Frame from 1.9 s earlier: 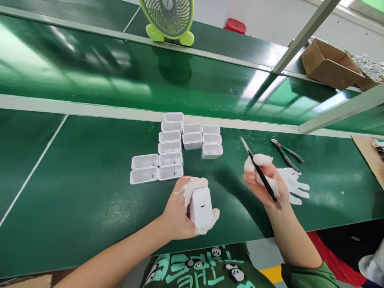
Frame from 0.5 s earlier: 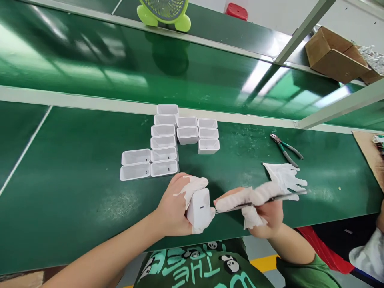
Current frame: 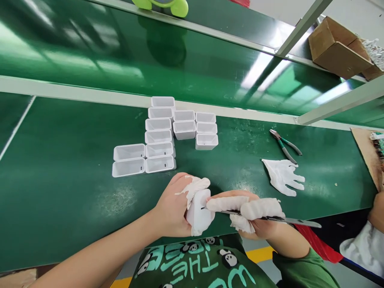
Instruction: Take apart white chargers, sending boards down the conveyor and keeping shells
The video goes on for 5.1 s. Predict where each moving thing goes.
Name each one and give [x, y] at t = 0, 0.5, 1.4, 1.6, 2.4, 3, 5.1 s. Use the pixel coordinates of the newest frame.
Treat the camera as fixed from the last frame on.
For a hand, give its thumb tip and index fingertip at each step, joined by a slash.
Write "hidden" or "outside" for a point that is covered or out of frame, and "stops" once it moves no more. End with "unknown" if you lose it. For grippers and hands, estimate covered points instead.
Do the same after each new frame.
white charger: [200, 210] [200, 213] [201, 221] [202, 219] [201, 219] [190, 216] [200, 207]
black metal tweezers: [262, 212] [263, 226] [270, 237] [269, 238] [299, 219] [257, 200] [258, 226]
left hand: [207, 207]/[207, 198] [206, 211]/[210, 195] [210, 228]/[215, 207] [209, 229]/[213, 211] [215, 223]/[211, 201] [212, 215]/[203, 197] [203, 197]/[203, 199]

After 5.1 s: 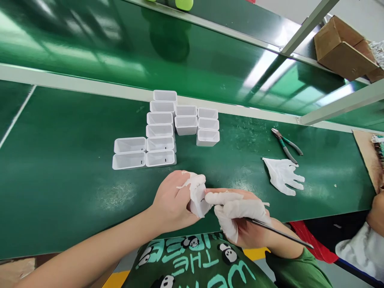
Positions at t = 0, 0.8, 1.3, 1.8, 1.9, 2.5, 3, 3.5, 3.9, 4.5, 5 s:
white charger: [200, 202] [199, 199] [200, 200] [194, 196] [192, 201] [193, 211] [195, 209] [189, 224] [188, 198] [190, 193] [195, 196]
black metal tweezers: [258, 222] [250, 215] [252, 218] [302, 199] [282, 187] [220, 171] [222, 166] [222, 166] [222, 171] [262, 169] [250, 193]
left hand: [204, 192]/[203, 194] [201, 188]/[202, 190] [191, 189]/[198, 196] [211, 199]/[203, 180] [210, 206]/[204, 187] [213, 223]/[207, 191] [210, 214]/[209, 195] [210, 223]/[203, 193] [209, 200]/[199, 178] [208, 199]/[199, 172] [213, 201]/[205, 176]
right hand: [210, 208]/[209, 213] [218, 206]/[222, 218] [207, 201]/[207, 206] [245, 186]/[251, 188] [243, 176]/[243, 174] [229, 175]/[215, 171] [221, 215]/[204, 203] [206, 201]/[206, 207] [237, 169]/[224, 170] [261, 176]/[257, 162] [239, 201]/[239, 199]

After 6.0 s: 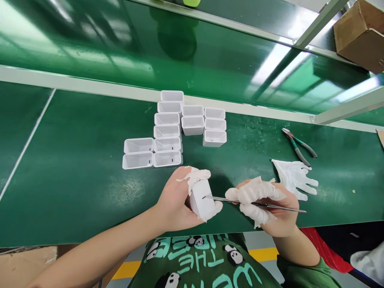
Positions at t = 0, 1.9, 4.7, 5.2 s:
black metal tweezers: [257, 204] [252, 194] [234, 181] [229, 184]
right hand: [240, 205]/[240, 204] [240, 203]/[244, 192] [226, 205]/[227, 198] [222, 211]/[222, 204]

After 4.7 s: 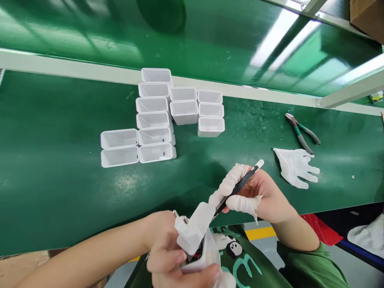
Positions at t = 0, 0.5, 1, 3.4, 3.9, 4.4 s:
white charger: hidden hidden [199, 198] [209, 242] [209, 251] [206, 240]
black metal tweezers: [238, 187] [235, 193] [268, 164] [245, 250] [287, 234] [334, 216]
right hand: [227, 206]/[227, 198] [222, 212]/[222, 203] [260, 170]/[258, 159] [228, 251]/[227, 268] unknown

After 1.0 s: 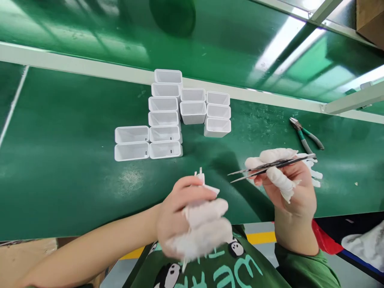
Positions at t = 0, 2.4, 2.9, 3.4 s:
white charger: [205, 194] [214, 238] [213, 246] [211, 235]
black metal tweezers: [273, 166] [248, 247] [290, 233] [336, 218]
left hand: [204, 243]/[218, 212] [231, 250]/[221, 231] [227, 264]/[220, 238] [228, 242]/[232, 218]
right hand: [266, 170]/[264, 160] [232, 246]/[233, 261] unknown

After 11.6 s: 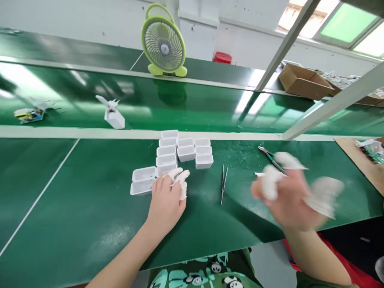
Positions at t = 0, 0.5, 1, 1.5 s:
empty white charger shell: hidden [175, 184] [214, 195] [213, 194]
left hand: [179, 184]/[185, 174] [169, 193]/[174, 199] [201, 196]/[209, 189] [205, 203]/[208, 199]

